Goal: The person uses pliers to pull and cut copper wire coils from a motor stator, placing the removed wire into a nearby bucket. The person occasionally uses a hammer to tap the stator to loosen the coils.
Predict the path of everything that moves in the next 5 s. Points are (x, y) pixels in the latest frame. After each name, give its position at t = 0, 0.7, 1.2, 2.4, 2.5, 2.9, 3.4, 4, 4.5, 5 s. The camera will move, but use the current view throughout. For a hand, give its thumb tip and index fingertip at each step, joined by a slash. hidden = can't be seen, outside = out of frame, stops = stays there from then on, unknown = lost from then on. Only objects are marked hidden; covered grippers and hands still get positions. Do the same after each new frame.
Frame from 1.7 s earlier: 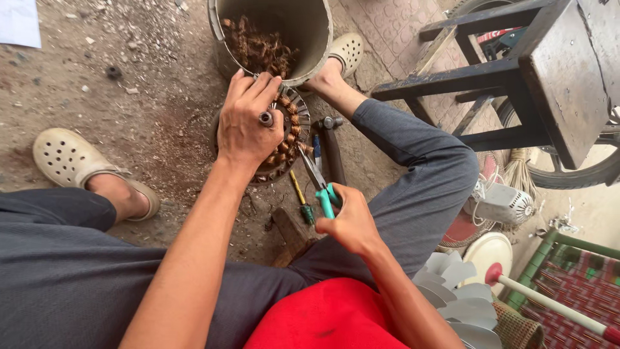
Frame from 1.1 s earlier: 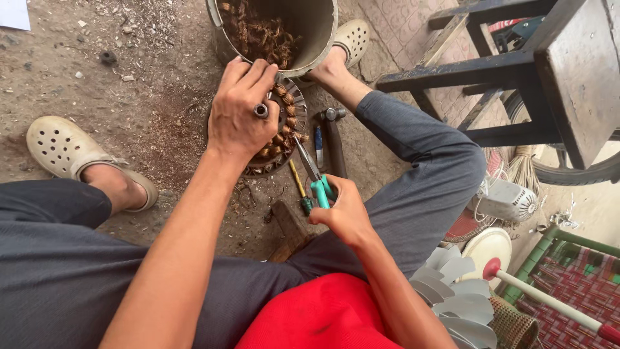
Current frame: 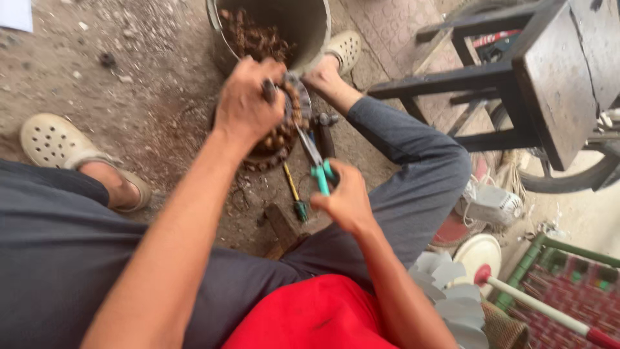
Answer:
green-handled pliers: (317, 165) (304, 188) (312, 175) (319, 178) (376, 126) (350, 153) (326, 42) (347, 136) (344, 199) (342, 188)
motor stator with copper coils: (270, 109) (265, 111) (267, 130) (270, 120) (263, 138) (274, 122) (274, 119) (263, 106) (259, 122) (247, 128)
left hand: (269, 90)/(276, 69) (278, 100)/(284, 79) (278, 114)/(281, 88) (277, 108)/(289, 82) (277, 115)/(291, 90) (281, 109)/(295, 84) (284, 104)/(299, 76) (270, 77)/(281, 62) (265, 75)/(274, 86) (268, 74)/(250, 95)
right hand: (315, 202)/(324, 187) (301, 214)/(308, 193) (304, 221)/(311, 201) (322, 188)/(332, 159) (348, 147)/(360, 126) (343, 179)/(326, 160) (324, 70)/(347, 25) (352, 168)/(332, 131) (347, 227)/(323, 198) (342, 215)/(331, 175)

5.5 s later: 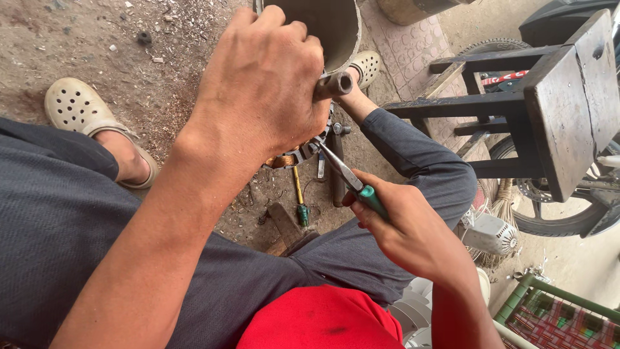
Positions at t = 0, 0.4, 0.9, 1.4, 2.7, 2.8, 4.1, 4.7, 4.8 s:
green-handled pliers: (356, 185) (357, 179) (360, 179) (354, 180) (318, 141) (320, 136) (316, 167) (368, 179) (317, 147)
motor stator with copper coils: (281, 111) (276, 99) (276, 102) (277, 103) (291, 109) (293, 110) (297, 109) (293, 111) (296, 100)
left hand: (324, 73)/(294, 70) (324, 74)/(295, 65) (318, 95)/(304, 70) (319, 86)/(302, 61) (299, 99)/(305, 73) (298, 99)/(303, 72) (319, 116)/(307, 42) (319, 113)/(297, 63) (320, 106)/(300, 57)
right hand: (354, 205)/(343, 174) (361, 198)/(359, 165) (359, 196)/(360, 165) (342, 197)/(340, 194) (300, 146)/(305, 144) (301, 143)/(306, 140) (317, 183)/(319, 170) (325, 176)/(330, 167) (321, 174)/(324, 168)

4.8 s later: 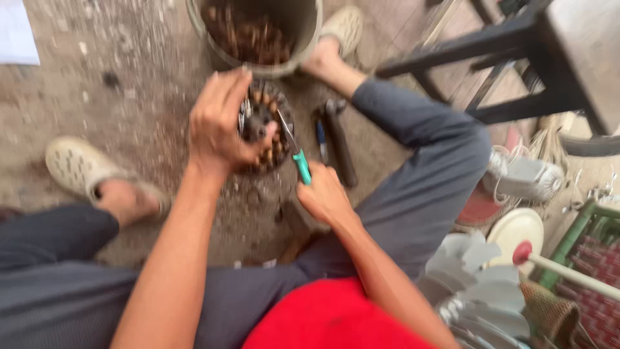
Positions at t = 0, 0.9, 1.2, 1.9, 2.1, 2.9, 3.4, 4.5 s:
green-handled pliers: (297, 153) (298, 155) (304, 157) (306, 165) (346, 152) (307, 164) (308, 172) (307, 187)
motor stator with copper coils: (254, 124) (256, 127) (254, 128) (260, 130) (261, 133) (259, 131) (260, 136) (255, 131)
right hand: (308, 179)/(310, 172) (311, 183)/(312, 175) (311, 177)/(316, 167) (315, 178)/(322, 171) (320, 167)/(318, 173) (315, 180)/(320, 176) (321, 198)/(325, 200) (310, 204)/(306, 177)

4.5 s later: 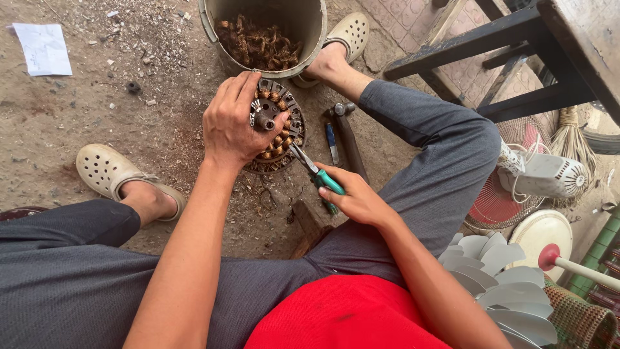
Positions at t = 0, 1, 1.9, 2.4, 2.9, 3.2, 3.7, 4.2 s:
green-handled pliers: (318, 174) (313, 162) (322, 147) (331, 143) (329, 140) (328, 147) (316, 161) (323, 157)
left hand: (284, 111)/(254, 72) (277, 104)/(255, 69) (263, 96)/(236, 67) (265, 97)/(239, 62) (263, 105)/(272, 69) (262, 105)/(271, 72) (266, 105)/(268, 68) (273, 105)/(278, 70)
right hand: (322, 191)/(317, 165) (314, 180)/(319, 184) (333, 160)/(330, 144) (333, 159)/(338, 165) (331, 158)/(336, 153) (327, 164)/(332, 156) (309, 183)/(322, 184) (326, 177)/(332, 172)

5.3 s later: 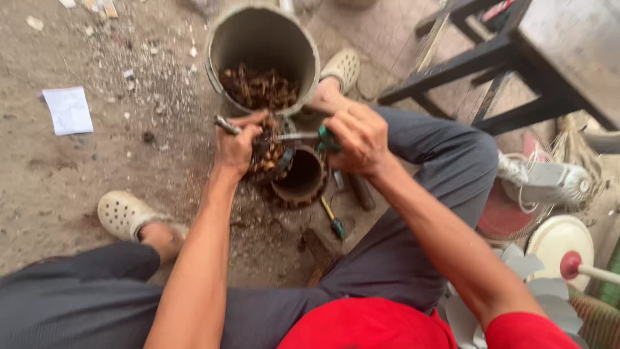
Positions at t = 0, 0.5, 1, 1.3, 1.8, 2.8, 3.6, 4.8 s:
green-handled pliers: (318, 137) (328, 176) (338, 187) (333, 187) (384, 177) (386, 167) (339, 179) (364, 170)
motor stator with copper coils: (260, 148) (264, 147) (276, 154) (274, 156) (276, 159) (280, 160) (277, 155) (281, 164)
left hand: (254, 129)/(264, 115) (261, 136)/(262, 107) (289, 149)/(288, 120) (284, 145)/(283, 127) (285, 142)/(280, 126) (268, 136)/(278, 117) (267, 129)/(273, 114) (270, 137)/(278, 121)
right hand: (327, 136)/(329, 127) (336, 192)/(332, 164) (358, 205)/(348, 162) (350, 213)/(341, 169) (374, 185)/(376, 178) (366, 184)/(368, 156) (367, 196)/(369, 174) (359, 186)/(370, 164)

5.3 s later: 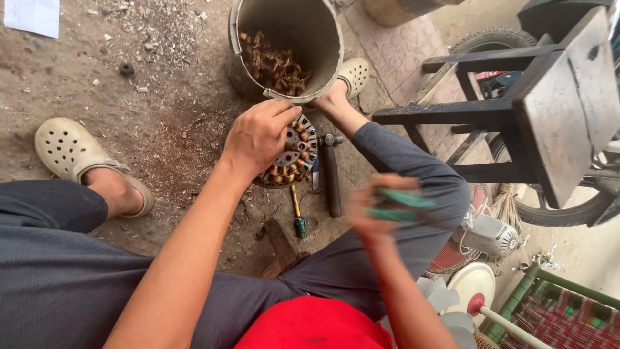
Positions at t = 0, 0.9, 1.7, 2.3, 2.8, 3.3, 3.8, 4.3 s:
green-handled pliers: (402, 204) (307, 194) (381, 189) (334, 179) (377, 179) (381, 195) (392, 209) (318, 187)
motor stator with copper coils: (281, 147) (286, 147) (282, 142) (278, 146) (295, 138) (292, 145) (280, 140) (282, 134)
left hand: (280, 117)/(295, 105) (284, 116)/(297, 105) (281, 114)/(296, 103) (274, 113)/(292, 95) (297, 146)/(300, 100) (278, 142)/(293, 94) (266, 107)/(268, 76) (271, 100)/(268, 84)
right hand: (390, 192)/(386, 182) (319, 205)/(322, 192) (335, 185)/(339, 177) (324, 208)/(333, 186) (343, 219)/(353, 191) (357, 201)/(380, 182) (348, 195)/(360, 191) (328, 197)/(337, 192)

